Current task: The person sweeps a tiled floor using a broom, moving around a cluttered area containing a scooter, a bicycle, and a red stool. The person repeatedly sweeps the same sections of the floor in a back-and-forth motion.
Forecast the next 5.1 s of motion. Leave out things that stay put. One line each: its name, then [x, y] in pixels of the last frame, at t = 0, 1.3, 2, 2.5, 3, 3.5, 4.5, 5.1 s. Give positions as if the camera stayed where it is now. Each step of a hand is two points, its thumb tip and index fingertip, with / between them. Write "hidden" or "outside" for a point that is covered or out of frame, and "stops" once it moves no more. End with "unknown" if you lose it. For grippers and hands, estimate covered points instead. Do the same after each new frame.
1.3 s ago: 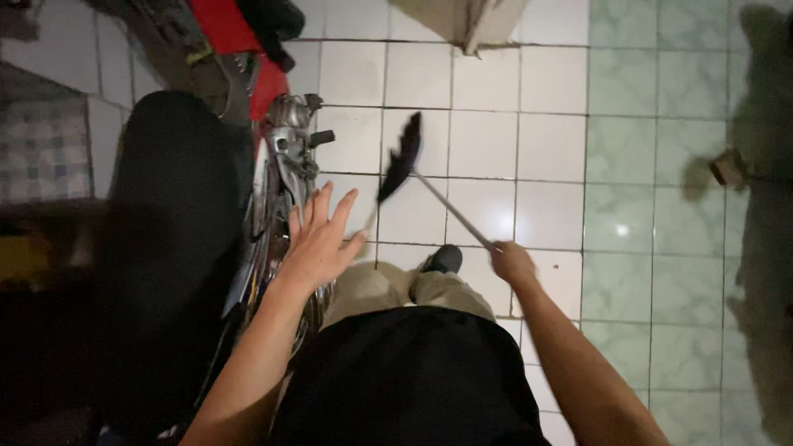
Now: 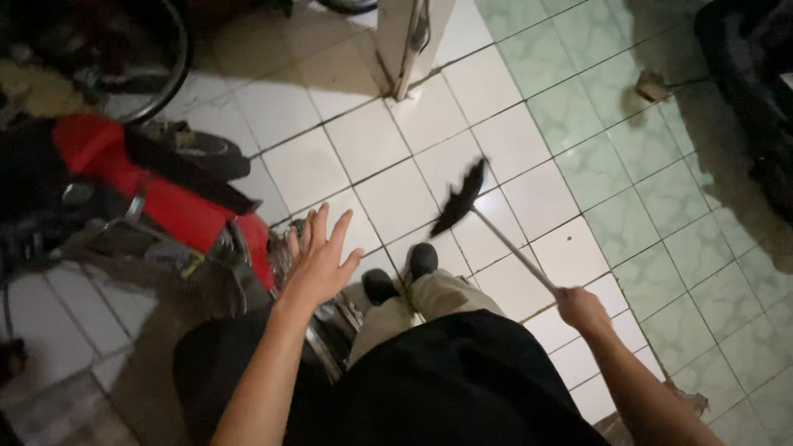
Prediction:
broom with dark bristles and gray handle: [486, 221] [419, 129] [349, 69] [489, 255] [481, 146] [579, 331] [603, 264] outside
left hand: [361, 253]/[346, 211] [346, 44]/[351, 7] [303, 20]/outside [378, 48]/[402, 22] [508, 127]/[529, 94] [595, 165]/[623, 145] [671, 263]/[706, 242] [729, 392]/[763, 382]
right hand: [557, 297]/[555, 294] [473, 207]/[475, 215] [375, 137]/[376, 149] [471, 318]/[468, 329] [491, 230]/[491, 228] [559, 399]/[558, 403] [589, 348]/[586, 329] outside

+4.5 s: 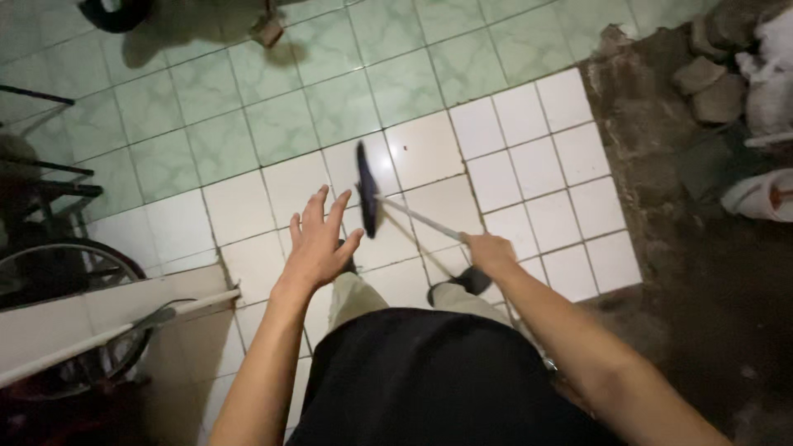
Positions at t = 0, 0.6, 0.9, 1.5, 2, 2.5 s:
broom with dark bristles and gray handle: [395, 206] [669, 283] [617, 183] [582, 118] [719, 198] [663, 152]
left hand: [360, 235]/[347, 191] [514, 194]/[513, 149] [583, 151]/[587, 111] [617, 102]/[610, 62] [695, 167]/[675, 131] [711, 163]/[695, 122]
right hand: [476, 246]/[461, 235] [710, 339]/[709, 338] [663, 282]/[664, 271] [655, 179]/[644, 174] outside [771, 214]/[749, 206]

